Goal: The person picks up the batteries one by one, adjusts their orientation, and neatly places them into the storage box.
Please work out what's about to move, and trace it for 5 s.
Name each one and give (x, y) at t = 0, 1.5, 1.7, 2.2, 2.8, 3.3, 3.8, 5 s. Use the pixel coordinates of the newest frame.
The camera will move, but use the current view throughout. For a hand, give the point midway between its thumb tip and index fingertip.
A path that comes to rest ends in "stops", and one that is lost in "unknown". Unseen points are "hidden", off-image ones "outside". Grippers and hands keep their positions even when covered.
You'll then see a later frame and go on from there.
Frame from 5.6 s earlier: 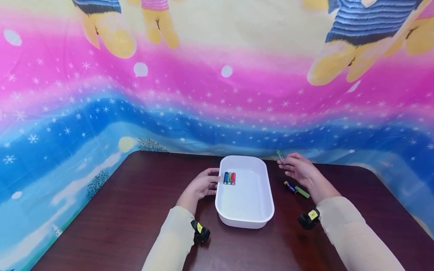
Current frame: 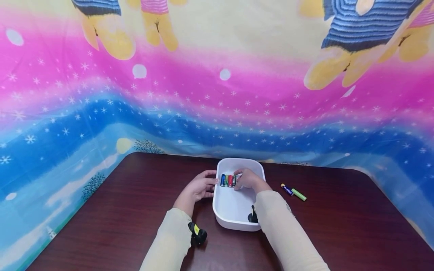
blue battery with gold tip: (287, 189) (287, 189) (287, 189) (287, 189) (287, 189) (287, 189) (278, 169) (251, 156)
right hand: (236, 182) (253, 159) (271, 161) (291, 187) (290, 192) (290, 192) (279, 169) (252, 157)

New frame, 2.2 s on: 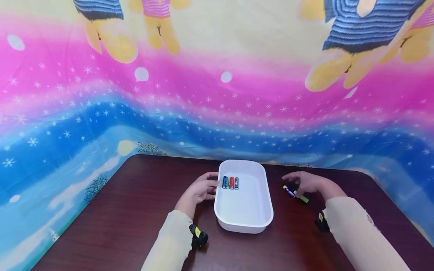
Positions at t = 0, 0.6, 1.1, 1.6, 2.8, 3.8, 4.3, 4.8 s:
blue battery with gold tip: (289, 191) (289, 191) (289, 191) (279, 171) (252, 158) (243, 168) (241, 172) (241, 180)
right hand: (293, 189) (292, 194) (292, 193) (281, 171) (254, 159) (246, 170) (243, 174) (243, 182)

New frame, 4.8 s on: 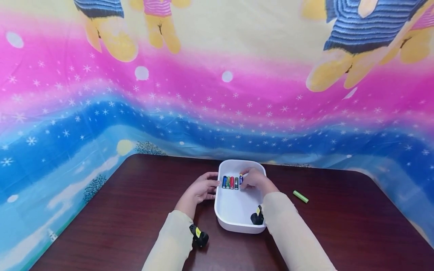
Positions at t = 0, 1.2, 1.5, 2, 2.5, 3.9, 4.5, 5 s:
light green battery: (300, 196) (300, 196) (300, 196) (300, 196) (300, 196) (300, 196) (301, 197) (297, 185)
right hand: (243, 182) (242, 185) (242, 184) (244, 181) (267, 159) (305, 199) (305, 200) (299, 188)

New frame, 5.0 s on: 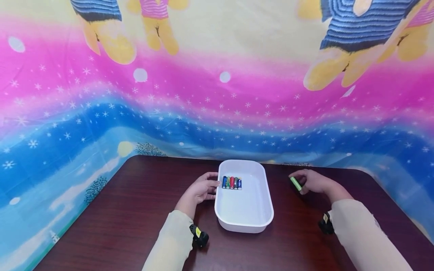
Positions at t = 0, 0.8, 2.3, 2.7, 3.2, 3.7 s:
light green battery: (296, 184) (287, 169) (256, 160) (250, 162) (244, 169) (244, 178)
right hand: (298, 187) (288, 170) (258, 161) (252, 164) (246, 171) (247, 184)

